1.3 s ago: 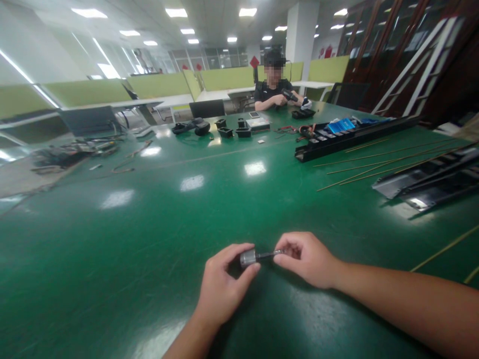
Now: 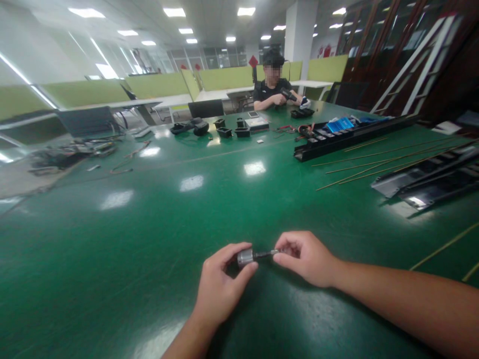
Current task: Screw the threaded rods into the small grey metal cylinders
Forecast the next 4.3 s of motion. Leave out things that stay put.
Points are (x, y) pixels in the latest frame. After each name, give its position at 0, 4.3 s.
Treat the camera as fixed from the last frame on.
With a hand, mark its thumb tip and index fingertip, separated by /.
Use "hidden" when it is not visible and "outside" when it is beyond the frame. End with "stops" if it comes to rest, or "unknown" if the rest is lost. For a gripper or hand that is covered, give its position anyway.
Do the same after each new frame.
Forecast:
left hand: (255, 263)/(253, 248) (203, 302)/(196, 279)
right hand: (274, 258)/(277, 259) (275, 294)/(268, 286)

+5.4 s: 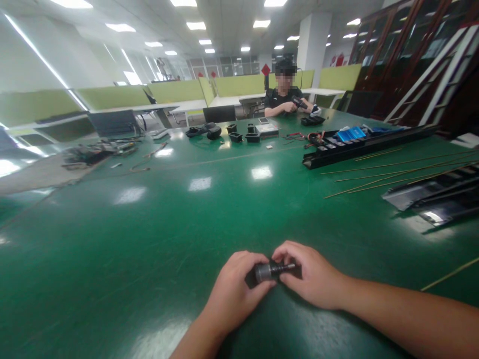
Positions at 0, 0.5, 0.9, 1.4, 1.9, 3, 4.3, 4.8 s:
right hand: (288, 277)/(276, 265) (284, 278)/(277, 273) (284, 277)/(277, 272) (282, 278)/(278, 273) (281, 276)/(278, 273) (278, 275)/(278, 273) (280, 276)/(281, 275) (280, 278)/(280, 275)

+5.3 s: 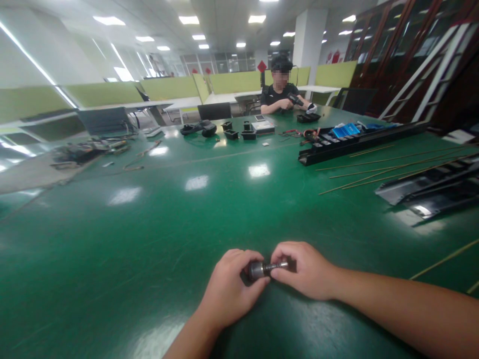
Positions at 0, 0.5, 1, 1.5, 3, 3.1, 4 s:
left hand: (263, 277)/(264, 264) (263, 277)/(264, 265) (263, 277)/(264, 265) (261, 275)/(261, 262) (261, 265)/(260, 261) stops

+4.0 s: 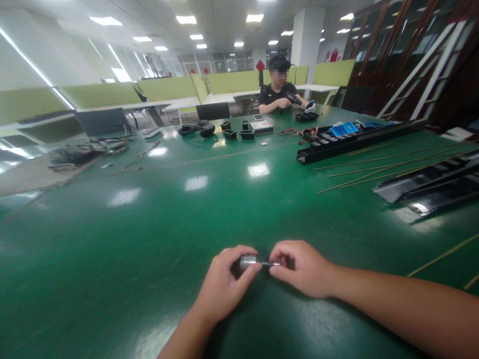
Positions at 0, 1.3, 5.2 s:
right hand: (273, 271)/(274, 269) (273, 273)/(274, 271) outside

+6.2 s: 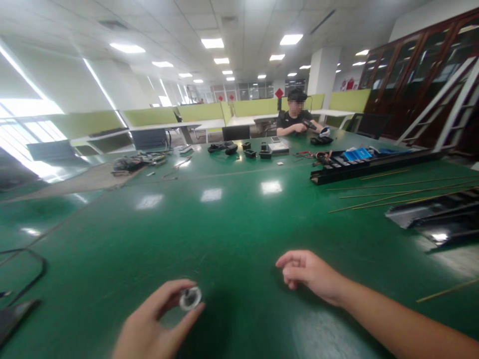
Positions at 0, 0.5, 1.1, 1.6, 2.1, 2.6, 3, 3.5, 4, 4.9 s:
grey metal cylinder with threaded rod: (190, 297) (261, 266) (267, 268) (271, 273) stops
left hand: (216, 296)/(210, 282) (263, 276)/(263, 265) (266, 280)/(268, 260) (273, 286)/(273, 269) stops
right hand: (281, 274)/(277, 268) (289, 272)/(279, 250) (287, 281)/(275, 263) (281, 282)/(276, 278) (281, 281)/(276, 278) (281, 283)/(277, 280) (282, 283)/(279, 282) stops

